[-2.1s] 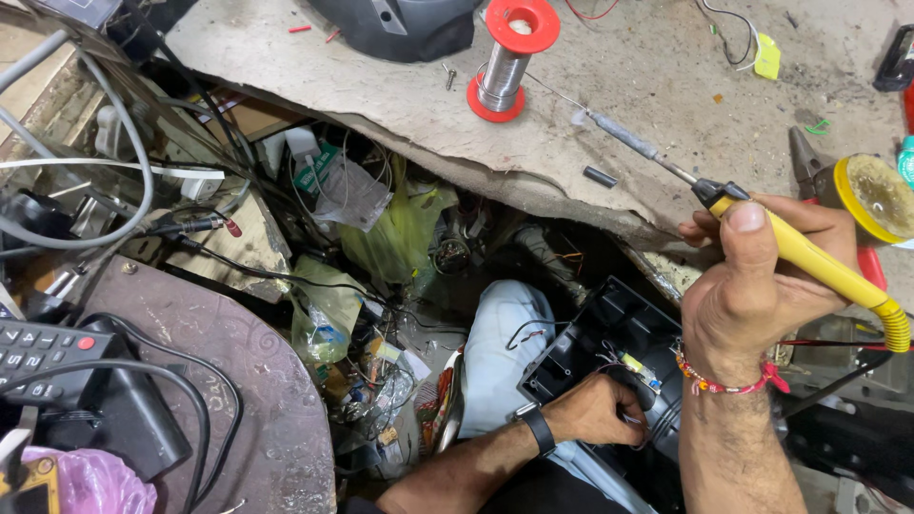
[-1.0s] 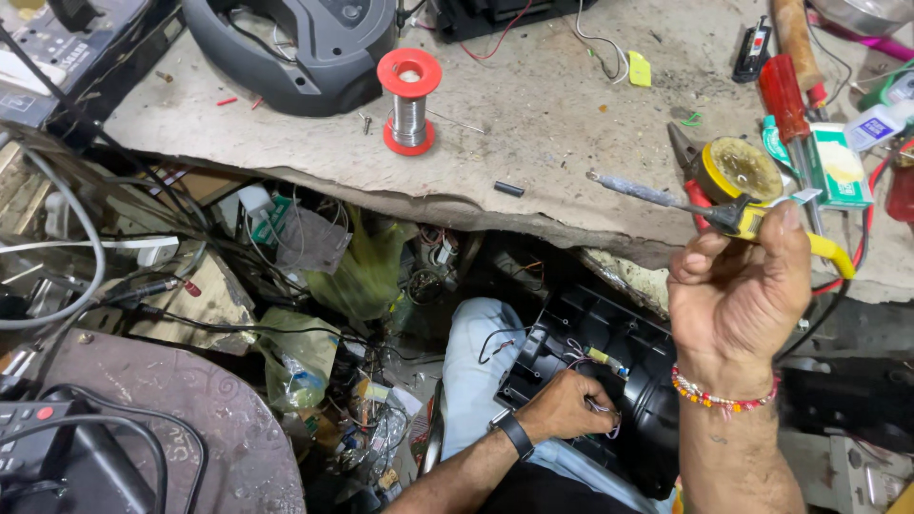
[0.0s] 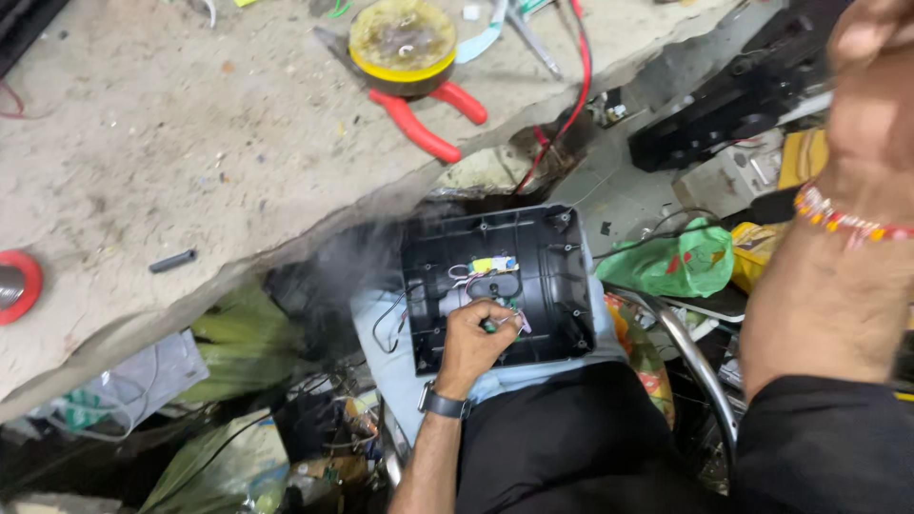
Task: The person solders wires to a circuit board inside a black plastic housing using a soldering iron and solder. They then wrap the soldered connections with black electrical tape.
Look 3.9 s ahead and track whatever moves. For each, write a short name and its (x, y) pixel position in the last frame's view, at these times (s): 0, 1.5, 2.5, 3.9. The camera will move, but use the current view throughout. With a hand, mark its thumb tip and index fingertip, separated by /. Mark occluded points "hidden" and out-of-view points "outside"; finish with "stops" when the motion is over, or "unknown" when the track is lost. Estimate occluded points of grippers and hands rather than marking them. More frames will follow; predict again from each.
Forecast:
yellow-handled soldering iron: hidden outside outside (806, 241)
right hand: outside/(884, 25) outside outside (807, 242)/(825, 206)

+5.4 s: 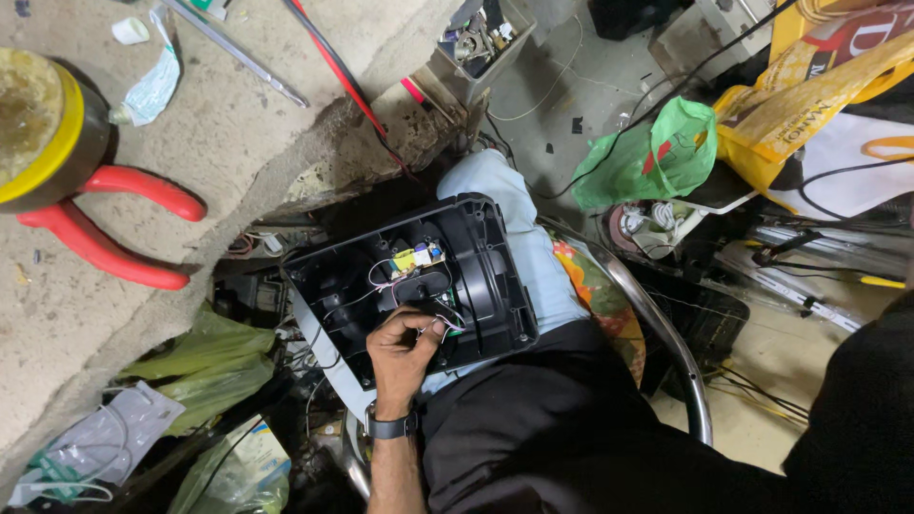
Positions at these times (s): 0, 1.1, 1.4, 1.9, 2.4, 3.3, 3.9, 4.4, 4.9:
bunch of thin pink and white wires: (443, 323) (444, 320) (446, 313) (446, 306) stops
left hand: (443, 321)/(439, 320) (441, 321)/(438, 321) (446, 307)/(442, 306) (447, 302)/(444, 301) (445, 307)/(444, 306) (444, 308)/(442, 307) (449, 298)/(445, 300) (449, 306)/(448, 305) (449, 307)/(447, 307)
right hand: outside/(798, 40) outside outside outside outside outside outside outside outside

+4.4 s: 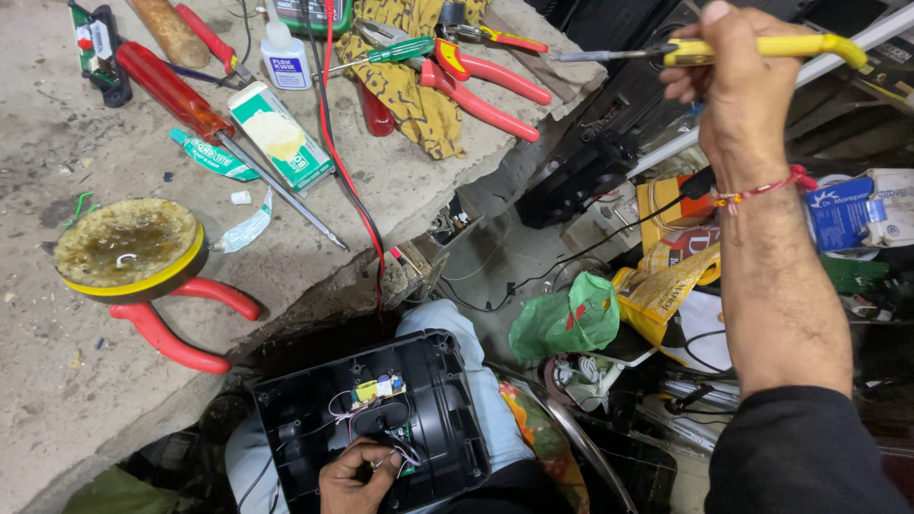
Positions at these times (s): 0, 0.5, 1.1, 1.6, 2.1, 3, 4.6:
yellow-handled soldering iron: (703, 51) (689, 32) (707, 17) (702, 39) (695, 77) (654, 38) (578, 66)
right hand: (724, 12)/(692, 42) outside outside/(702, 6) (718, 4)/(700, 21) (695, 19)/(687, 35) (694, 9)/(682, 40) (633, 88)/(626, 108)

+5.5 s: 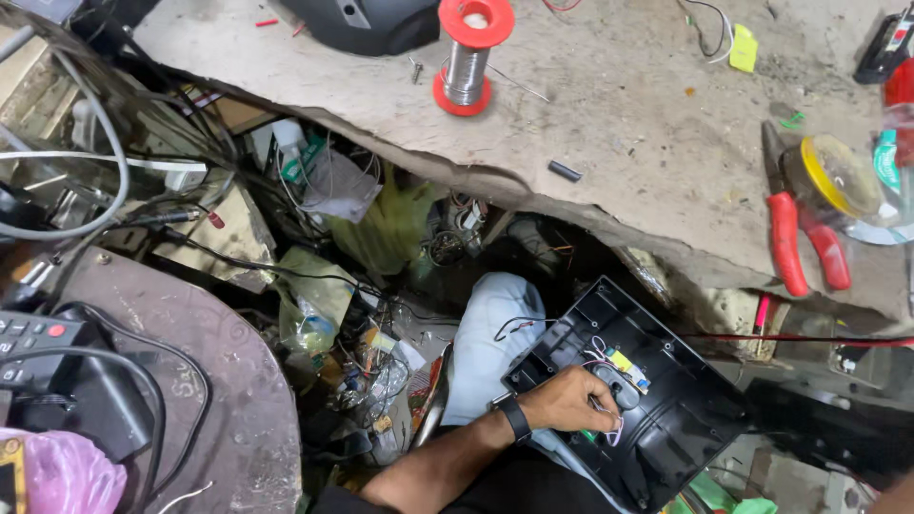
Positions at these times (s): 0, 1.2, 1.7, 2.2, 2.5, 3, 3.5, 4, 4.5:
yellow-handled soldering iron: hidden (727, 165) (745, 167) outside outside outside stops
bunch of thin pink and white wires: (610, 421) (621, 421) (620, 420) (613, 434) stops

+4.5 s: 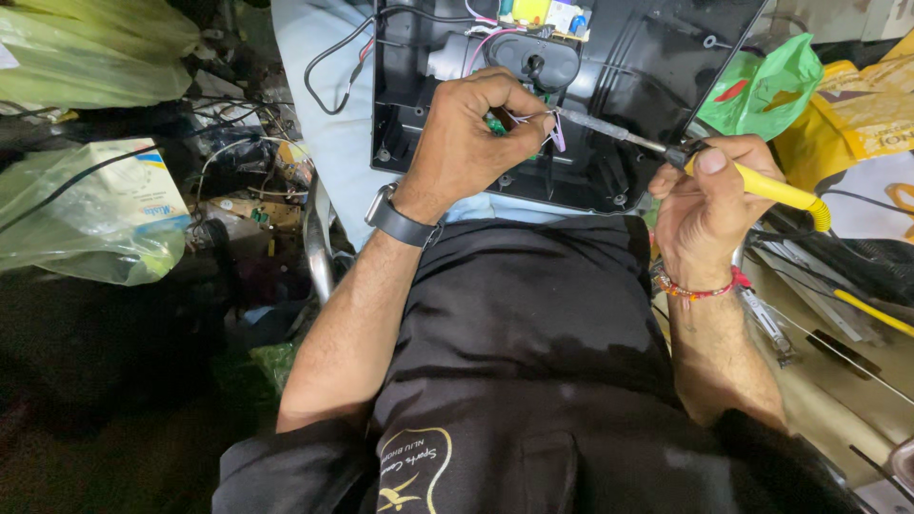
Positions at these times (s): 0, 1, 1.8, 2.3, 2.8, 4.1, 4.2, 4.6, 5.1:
yellow-handled soldering iron: (700, 163) (699, 162) (767, 151) hidden hidden hidden hidden hidden hidden
left hand: (549, 123)/(541, 117) (549, 124)/(540, 119) (536, 125)/(531, 121) (528, 123)/(525, 117) (538, 128)/(532, 123) (540, 127)/(533, 122) (542, 126)/(535, 118) (547, 130)/(547, 121) (540, 117)/(536, 110)
right hand: (721, 157)/(705, 161) (719, 153)/(708, 161) (820, 143)/(794, 151) unknown

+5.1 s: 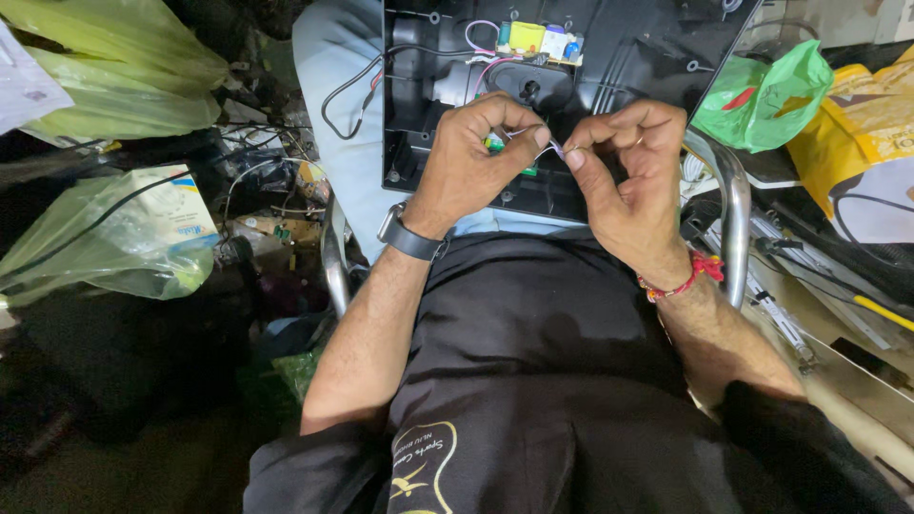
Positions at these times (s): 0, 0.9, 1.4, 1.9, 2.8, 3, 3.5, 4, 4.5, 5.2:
bunch of thin pink and white wires: (554, 144) (551, 140) (543, 145) (541, 142) (551, 141) (553, 143) (546, 158) (555, 166) stops
left hand: (542, 135)/(538, 129) (546, 140)/(548, 124) (534, 137)/(535, 126) (531, 125)/(531, 119) (550, 143)/(552, 130) (551, 145)/(554, 132) (540, 154)/(541, 152) (554, 156)/(551, 155) (561, 160)/(553, 159) (554, 167)/(549, 163)
right hand: (572, 155)/(615, 128) (562, 146)/(604, 122) (559, 150)/(606, 134) (559, 149)/(609, 133) (557, 147)/(610, 126) (556, 145)/(606, 124) (546, 156)/(579, 144) (569, 162)/(585, 148) (574, 159)/(581, 148) (573, 165)/(576, 158)

